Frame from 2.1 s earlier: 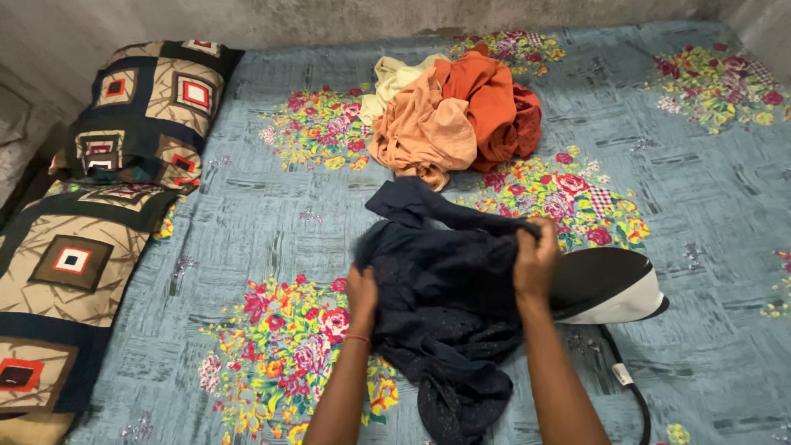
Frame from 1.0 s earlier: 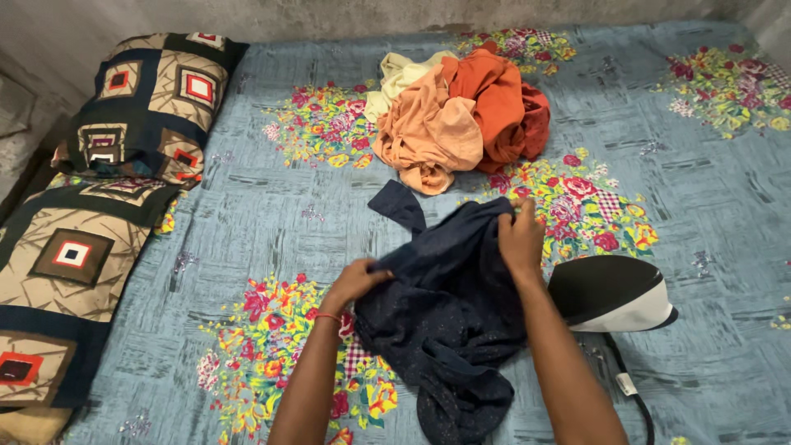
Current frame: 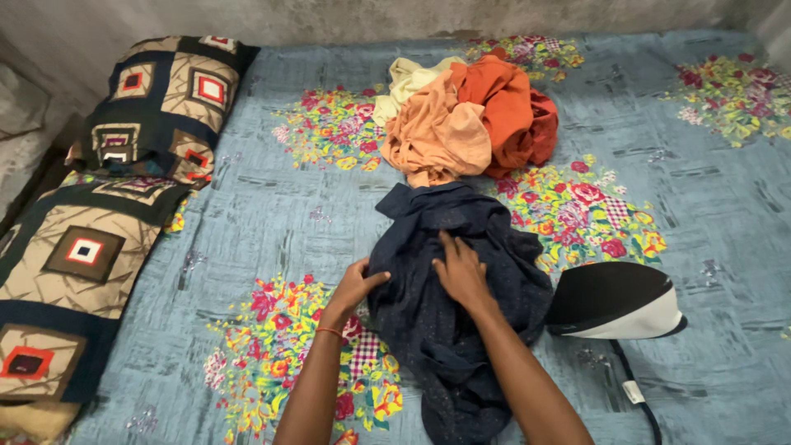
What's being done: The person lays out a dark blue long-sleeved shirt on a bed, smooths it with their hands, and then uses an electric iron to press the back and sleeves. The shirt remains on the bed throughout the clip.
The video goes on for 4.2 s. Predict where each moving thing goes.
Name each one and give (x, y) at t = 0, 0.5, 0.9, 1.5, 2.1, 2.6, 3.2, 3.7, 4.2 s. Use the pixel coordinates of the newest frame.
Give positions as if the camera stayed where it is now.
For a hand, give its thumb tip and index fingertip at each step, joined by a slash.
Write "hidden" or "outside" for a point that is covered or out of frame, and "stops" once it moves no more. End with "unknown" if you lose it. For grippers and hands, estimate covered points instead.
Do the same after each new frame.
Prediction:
dark blue long-sleeved shirt: (451, 309) (465, 314) (466, 313) (440, 308) (451, 285) (417, 290) (425, 269) (430, 270) (430, 263)
left hand: (388, 275)/(389, 265) (413, 300)/(407, 291) (357, 278)/(361, 258) (238, 270)/(245, 263) (250, 313)/(230, 312) (225, 290)/(219, 286) (228, 288)/(182, 276) (151, 309)/(134, 301) (207, 311)/(196, 303)
right hand: (434, 264)/(441, 232) (452, 220)/(449, 211) (464, 215)/(466, 207) (405, 234)/(412, 207) (357, 318)/(358, 313) (383, 226)/(380, 208) (328, 263)/(328, 241) (340, 267)/(339, 265) (346, 238)/(340, 217)

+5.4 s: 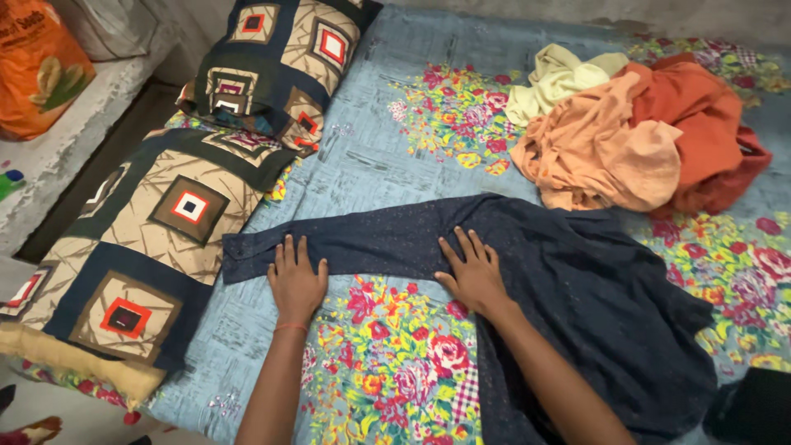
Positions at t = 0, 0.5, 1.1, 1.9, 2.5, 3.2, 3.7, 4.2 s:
dark blue long-sleeved shirt: (581, 309) (562, 330) (560, 314) (557, 305) (574, 337) (579, 360) (579, 348) (590, 359)
black and white electric iron: (756, 410) (756, 410) (756, 410) (756, 410) (756, 410) (780, 420) outside outside
left hand: (324, 262)/(300, 238) (462, 261)/(452, 231) (521, 271)/(509, 243) (513, 274)/(495, 241) (496, 322)/(482, 299) outside outside/(660, 441) outside/(617, 432)
right hand: (439, 275)/(443, 242) (613, 246)/(630, 231) (579, 196)/(577, 198) (603, 207)/(623, 197) (599, 383)/(610, 363) outside outside outside

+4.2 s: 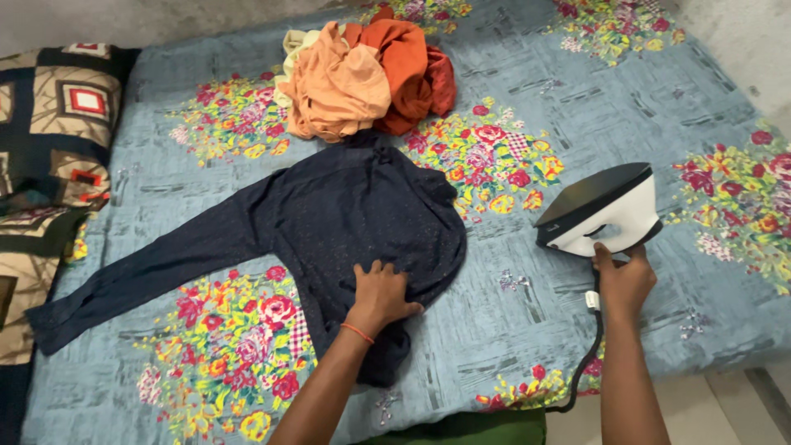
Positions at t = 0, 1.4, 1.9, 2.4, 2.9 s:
dark blue long-sleeved shirt: (358, 241) (369, 292) (373, 288) (370, 284) (366, 279)
left hand: (418, 310)/(401, 284) (306, 403)/(304, 385) outside (376, 220)/(372, 215) (366, 216)/(361, 213)
right hand: (596, 247)/(615, 243) (483, 347)/(495, 320) (513, 354)/(525, 339) (410, 214)/(414, 214) (400, 223)/(411, 210)

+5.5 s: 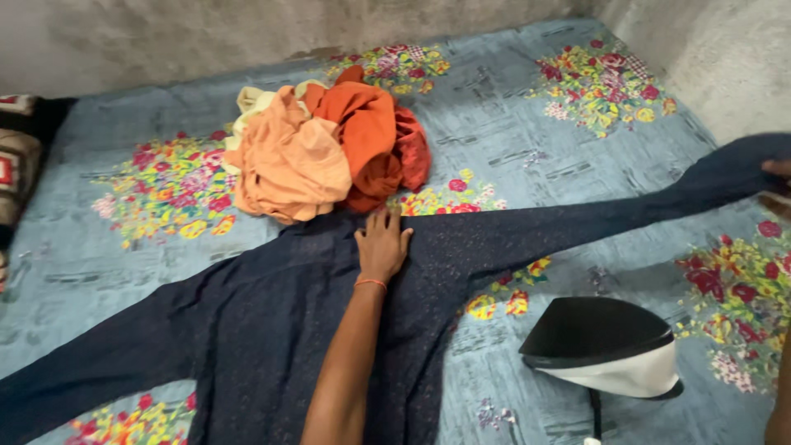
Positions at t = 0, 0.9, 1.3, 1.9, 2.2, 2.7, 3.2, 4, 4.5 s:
dark blue long-sleeved shirt: (315, 346) (321, 340) (317, 339) (322, 337) (315, 362) (341, 401) (339, 414) (355, 410) (338, 432)
left hand: (410, 231)/(396, 208) (407, 217)/(395, 204) (405, 216)/(393, 206) (418, 220)/(411, 210) (422, 260)/(424, 244) (363, 348)/(356, 324) outside outside outside/(295, 436)
right hand: (761, 171)/(773, 164) (715, 209)/(717, 225) (683, 235)/(708, 239) (640, 247)/(654, 236) (639, 240)/(641, 220) (552, 383)/(547, 367) outside outside outside/(353, 423)

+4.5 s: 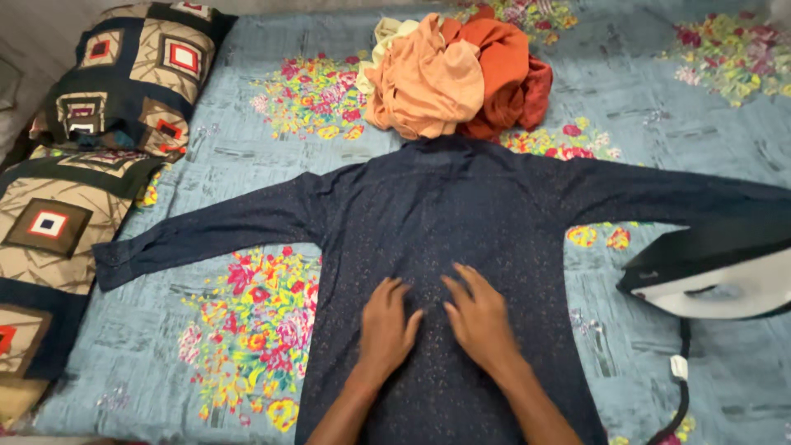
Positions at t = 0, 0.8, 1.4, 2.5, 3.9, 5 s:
dark blue long-sleeved shirt: (439, 290) (437, 244) (434, 232) (441, 243) (440, 246) (442, 275)
left hand: (415, 313)/(401, 288) (414, 139)/(392, 145) (417, 132)/(400, 128) (247, 196)/(230, 198) (394, 173)/(377, 147) (427, 291)/(407, 257)
right hand: (454, 311)/(454, 284) (431, 109)/(435, 119) (449, 133)/(460, 126) (374, 179)/(375, 156) (497, 177)/(512, 152) (454, 295)/(467, 264)

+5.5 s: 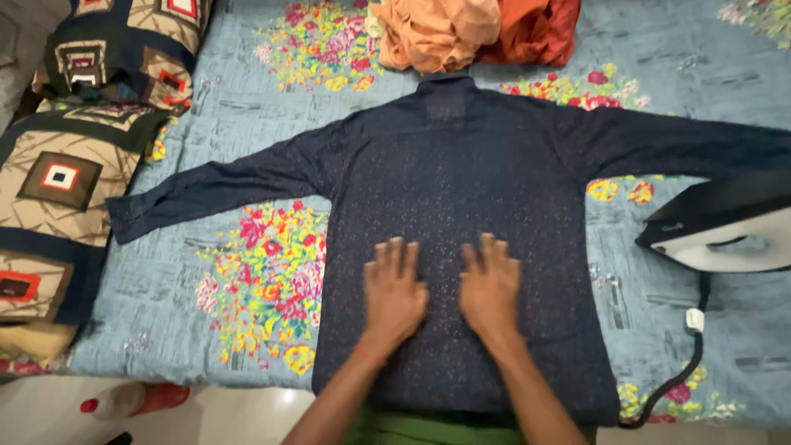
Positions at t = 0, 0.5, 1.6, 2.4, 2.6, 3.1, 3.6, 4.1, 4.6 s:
dark blue long-sleeved shirt: (457, 235) (457, 230) (451, 231) (451, 210) (449, 214) (459, 205) (455, 202) (448, 188) (458, 196)
left hand: (419, 284)/(406, 246) (372, 343)/(350, 303) (433, 181)/(423, 150) (391, 135)/(372, 110) (365, 140)/(353, 115) (214, 208)/(181, 193) (151, 215)/(120, 222) (220, 168)/(216, 162) (327, 160)/(308, 131)
right hand: (467, 277)/(474, 246) (533, 314)/(551, 283) (436, 181)/(450, 148) (489, 120)/(507, 87) (395, 145)/(396, 112) (330, 169)/(330, 141) (332, 169)/(331, 141) (334, 164)/(333, 136) (338, 151)/(341, 125)

